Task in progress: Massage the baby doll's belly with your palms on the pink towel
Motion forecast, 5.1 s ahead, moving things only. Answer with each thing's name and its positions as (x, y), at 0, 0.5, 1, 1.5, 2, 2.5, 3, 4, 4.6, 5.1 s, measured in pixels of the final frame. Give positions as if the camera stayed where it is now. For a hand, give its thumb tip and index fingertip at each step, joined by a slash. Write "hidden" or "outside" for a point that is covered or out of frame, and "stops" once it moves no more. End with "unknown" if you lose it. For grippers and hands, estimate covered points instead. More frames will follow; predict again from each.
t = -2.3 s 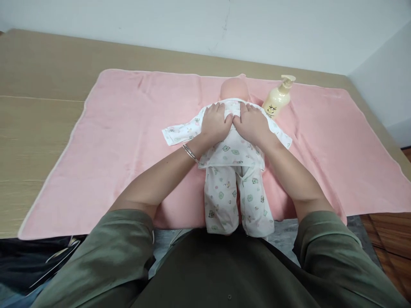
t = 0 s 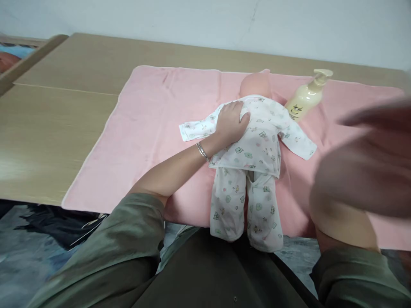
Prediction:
left hand: (247, 112)/(246, 105) (247, 116)/(249, 115) (250, 117)/(247, 109) (247, 111)/(244, 106) (247, 115)/(245, 112) (247, 114)/(241, 117) (247, 115)/(243, 113) (248, 114)/(247, 109) (248, 115)/(251, 110) (248, 113)/(248, 103)

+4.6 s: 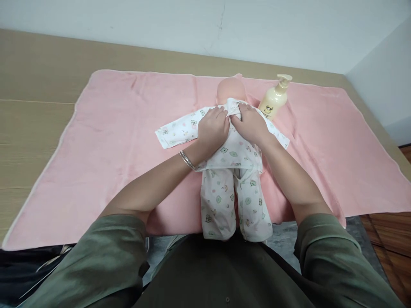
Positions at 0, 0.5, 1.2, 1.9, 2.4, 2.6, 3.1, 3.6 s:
left hand: (227, 117)/(230, 112) (227, 115)/(227, 106) (228, 114)/(226, 106) (226, 115)/(225, 107) (227, 115)/(227, 107) (227, 115)/(226, 107) (213, 98)/(214, 109) (253, 67)/(263, 76)
right hand: (232, 115)/(235, 109) (229, 116)/(233, 109) (230, 115)/(236, 103) (229, 112)/(237, 93) (232, 113)/(233, 94) (231, 116)/(233, 96) (258, 88)/(268, 55) (270, 85)/(281, 51)

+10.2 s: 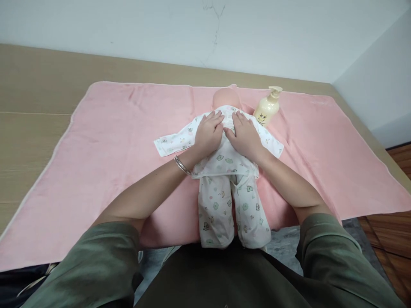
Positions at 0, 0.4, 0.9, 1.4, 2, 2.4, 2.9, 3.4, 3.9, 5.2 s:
left hand: (220, 124)/(227, 116) (223, 133)/(231, 124) (224, 134)/(233, 126) (222, 123)/(230, 117) (221, 123)/(228, 117) (224, 125)/(227, 114) (226, 129)/(227, 117) (228, 128)/(226, 117) (225, 127)/(226, 116) (224, 124)/(222, 114)
right hand: (226, 129)/(231, 115) (231, 125)/(230, 112) (233, 125)/(230, 114) (227, 130)/(226, 117) (228, 133)/(220, 124) (229, 132)/(219, 120) (228, 122)/(224, 114) (229, 121)/(225, 115) (231, 123)/(227, 113) (230, 127)/(229, 113)

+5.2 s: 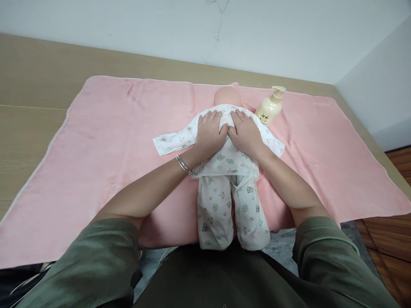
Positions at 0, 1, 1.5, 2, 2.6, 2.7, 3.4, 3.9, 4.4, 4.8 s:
right hand: (231, 127)/(231, 112) (233, 130)/(232, 124) (234, 124)/(235, 123) (234, 121)/(236, 119) (234, 122)/(236, 116) (234, 122)/(236, 116) (234, 128)/(235, 124) (233, 127)/(234, 114) (231, 125)/(233, 111) (234, 122)/(234, 103)

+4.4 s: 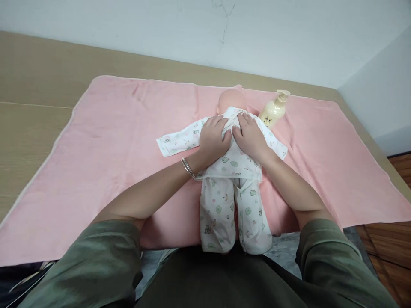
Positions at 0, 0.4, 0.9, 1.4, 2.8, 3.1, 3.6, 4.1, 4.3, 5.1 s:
left hand: (227, 130)/(230, 121) (226, 129)/(228, 119) (224, 128)/(227, 120) (255, 86)/(259, 82) (236, 127)/(243, 119) (225, 127)/(227, 119) (226, 129)/(227, 118) (226, 129)/(229, 121) (226, 128)/(227, 117) (227, 128)/(227, 120)
right hand: (234, 126)/(236, 112) (238, 123)/(237, 105) (235, 126)/(232, 117) (259, 100)/(262, 82) (233, 141)/(224, 124) (235, 130)/(225, 122) (232, 131)/(235, 115) (232, 127)/(235, 113) (233, 129)/(235, 118) (234, 131)/(231, 126)

